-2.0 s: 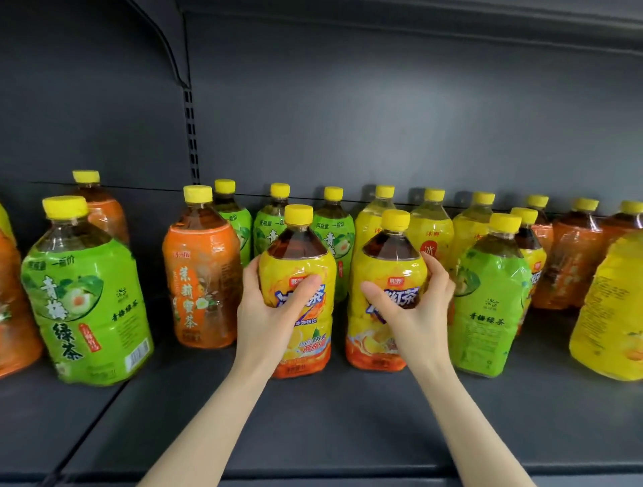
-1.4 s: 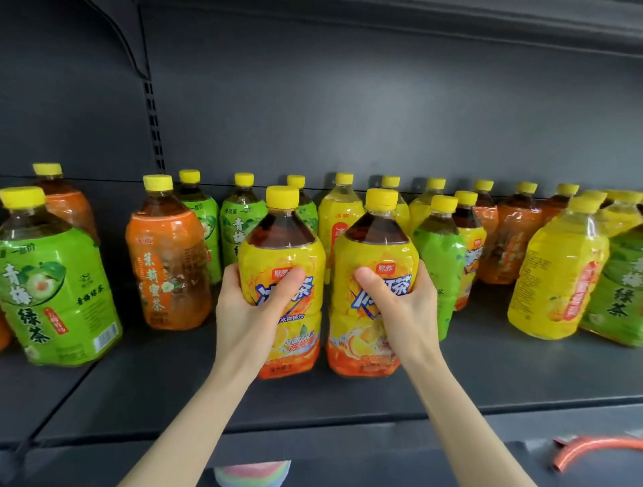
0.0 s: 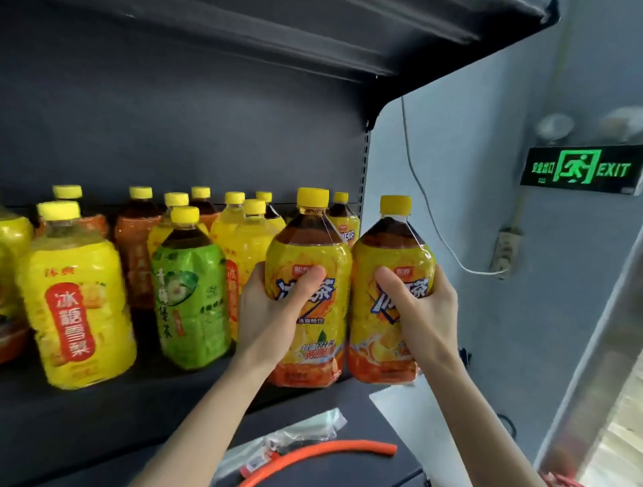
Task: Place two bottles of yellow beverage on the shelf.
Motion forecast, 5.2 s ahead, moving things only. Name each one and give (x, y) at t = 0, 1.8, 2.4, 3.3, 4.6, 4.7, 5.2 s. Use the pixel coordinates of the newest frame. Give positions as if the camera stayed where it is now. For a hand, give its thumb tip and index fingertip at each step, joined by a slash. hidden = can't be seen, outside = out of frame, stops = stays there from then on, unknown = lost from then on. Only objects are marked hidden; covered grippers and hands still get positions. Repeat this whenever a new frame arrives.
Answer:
yellow-label iced tea bottle: (307, 293) (337, 272) (344, 271) (367, 261) (373, 262) stops
yellow-label iced tea bottle: (391, 295) (361, 247) (348, 242) stops
yellow pear drink bottle: (251, 263) (251, 263) (251, 263) (251, 263) (251, 263) (251, 263) (262, 279)
left hand: (320, 273)/(303, 254) (354, 256)/(334, 257) (355, 266)/(336, 251) (382, 278)/(353, 251) (232, 283)/(197, 269) (232, 283)/(179, 259) (211, 285)/(152, 250)
right hand: (379, 273)/(390, 264) (356, 240)/(360, 232) (387, 241)/(377, 237) (390, 249)/(388, 229) (280, 268)/(285, 248) (255, 271)/(279, 240) (249, 277)/(271, 247)

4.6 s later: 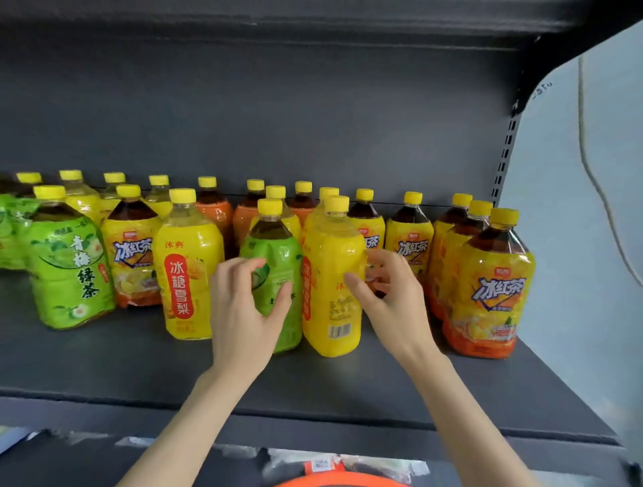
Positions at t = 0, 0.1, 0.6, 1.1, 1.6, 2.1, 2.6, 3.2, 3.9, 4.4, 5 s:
yellow pear drink bottle: (189, 269) (189, 269) (189, 269) (189, 269) (180, 283) outside outside outside (74, 241) (83, 238) (80, 213)
yellow pear drink bottle: (334, 281) (334, 281) (331, 282) (325, 285) (316, 290) (150, 290) outside outside outside outside outside
left hand: (289, 280)/(264, 260) (292, 281)/(252, 247) (280, 278)/(235, 236) (190, 249)/(145, 247) (183, 271)/(169, 264) outside outside outside (20, 232)/(38, 223) (28, 229)/(46, 221) outside
right hand: (346, 275)/(360, 253) (318, 272)/(357, 243) (312, 277)/(349, 250) (297, 282)/(342, 263) (303, 284)/(326, 265) (118, 290)/(163, 260) outside outside outside/(5, 257) outside/(10, 258) outside

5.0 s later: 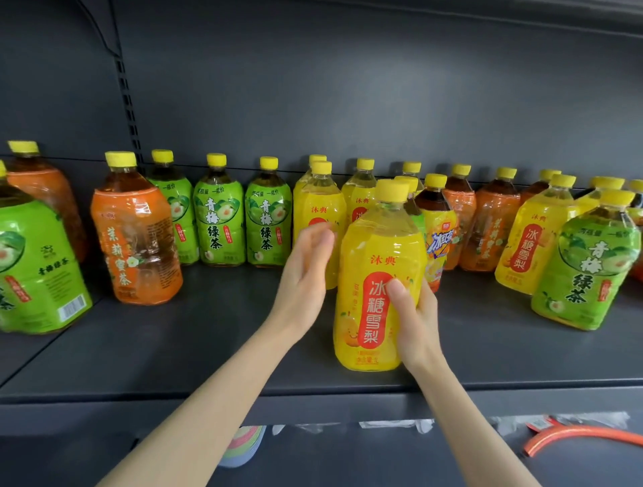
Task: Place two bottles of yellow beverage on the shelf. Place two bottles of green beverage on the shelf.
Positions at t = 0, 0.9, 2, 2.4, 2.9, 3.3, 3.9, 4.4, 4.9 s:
yellow pear drink bottle: (380, 281) (323, 250) (323, 248) (323, 249) (320, 238) stops
green plum tea bottle: (415, 209) (415, 209) (415, 209) (415, 209) (420, 267) (475, 275) (531, 273) (581, 297) (295, 386)
green plum tea bottle: (589, 265) (589, 265) (589, 265) (589, 265) (589, 265) (589, 265) (584, 263) (581, 283) (397, 312)
left hand: (329, 227)/(336, 221) (338, 237)/(303, 203) (332, 235)/(298, 207) (332, 237)/(298, 206) (396, 269)/(382, 245) (482, 265)/(412, 239) (504, 270)/(432, 254) (500, 277)/(433, 250) (256, 307)/(244, 283)
right hand: (381, 283)/(381, 259) (384, 264)/(424, 233) (384, 262)/(425, 234) (384, 262)/(425, 234) (405, 280)/(442, 245) (516, 286)/(512, 272) (576, 265)/(615, 254) (604, 283)/(586, 262) (397, 311)/(404, 291)

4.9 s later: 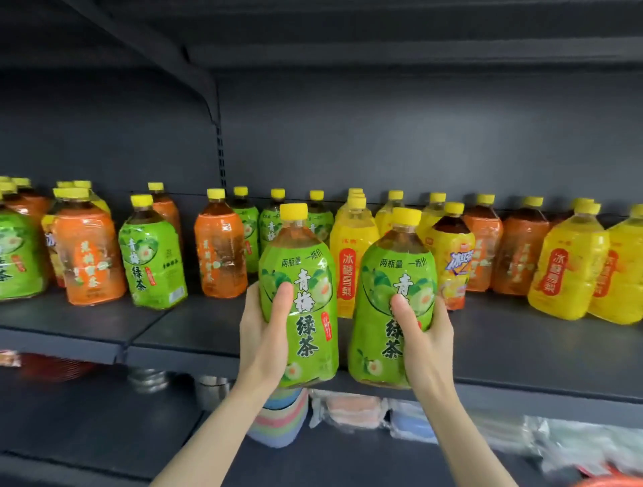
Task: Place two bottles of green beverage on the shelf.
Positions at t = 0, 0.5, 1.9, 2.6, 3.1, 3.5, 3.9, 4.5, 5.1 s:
green plum tea bottle: (298, 301) (272, 274) (307, 249) (308, 246) (298, 230) stops
green plum tea bottle: (395, 303) (336, 285) (335, 284) (336, 285) (330, 285) (284, 278) (288, 266) (300, 259) (301, 257)
left hand: (289, 282)/(284, 270) (261, 257)/(263, 249) (303, 244)/(295, 235) (303, 242)/(296, 233) (293, 253)/(297, 250) (285, 267)/(280, 247) (291, 253)/(288, 243) (299, 244)/(293, 234) (303, 242)/(296, 239)
right hand: (390, 298)/(400, 287) (331, 280)/(348, 273) (332, 286)/(347, 271) (333, 286)/(349, 272) (328, 288)/(347, 270) (290, 277)/(302, 270) (341, 252)/(378, 244) (339, 259)/(367, 245) (342, 261)/(366, 247)

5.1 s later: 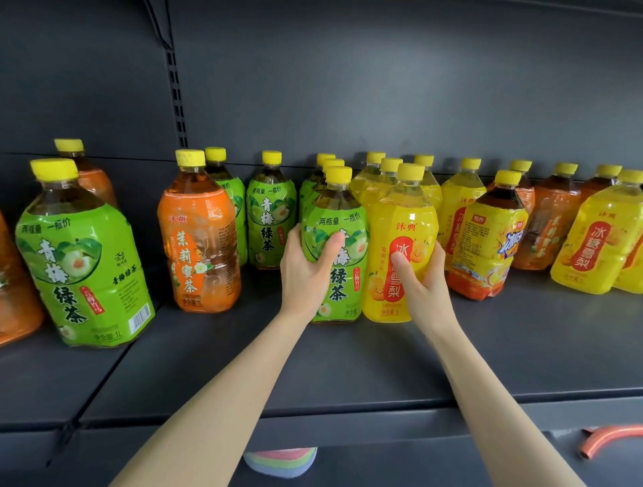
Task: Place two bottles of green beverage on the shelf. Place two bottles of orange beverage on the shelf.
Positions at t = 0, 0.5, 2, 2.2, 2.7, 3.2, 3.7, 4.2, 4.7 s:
yellow pear drink bottle: (401, 249) (401, 250) (386, 250) stops
orange jasmine tea bottle: (14, 286) (14, 286) (14, 286) (14, 286) (9, 250) (50, 260) (46, 261) (35, 269) (32, 282)
orange jasmine tea bottle: (199, 237) (199, 237) (199, 237) (199, 237) (199, 237) (199, 237) (195, 238) (144, 271) (81, 314)
left hand: (345, 231)/(318, 224) (342, 239)/(311, 221) (44, 278)/(53, 244) (46, 284)/(51, 245) outside outside outside outside outside
right hand: (395, 254)/(413, 230) (393, 249)/(409, 233) (50, 259)/(115, 232) (52, 253)/(113, 232) (53, 253)/(110, 232) (42, 245)/(123, 224) (173, 231)/(219, 223) (107, 269)/(169, 256) (25, 321)/(121, 288)

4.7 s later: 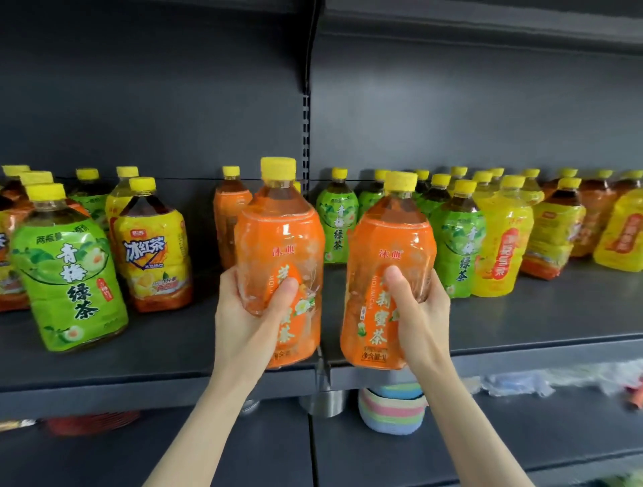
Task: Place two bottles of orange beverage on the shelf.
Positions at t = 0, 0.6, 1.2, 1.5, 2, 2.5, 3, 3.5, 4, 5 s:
orange jasmine tea bottle: (279, 269) outside outside outside outside (618, 234) (595, 227) (584, 223) (589, 224) outside
orange jasmine tea bottle: (390, 275) outside outside outside outside outside outside outside outside (641, 240)
left hand: (293, 285)/(262, 257) outside/(634, 291) outside outside/(642, 226) outside (640, 234)/(594, 225) (610, 229)/(574, 221) (597, 226)/(560, 218) (599, 230)/(565, 221) outside/(625, 204)
right hand: (389, 275)/(391, 262) outside outside outside outside outside outside outside outside outside/(636, 231)

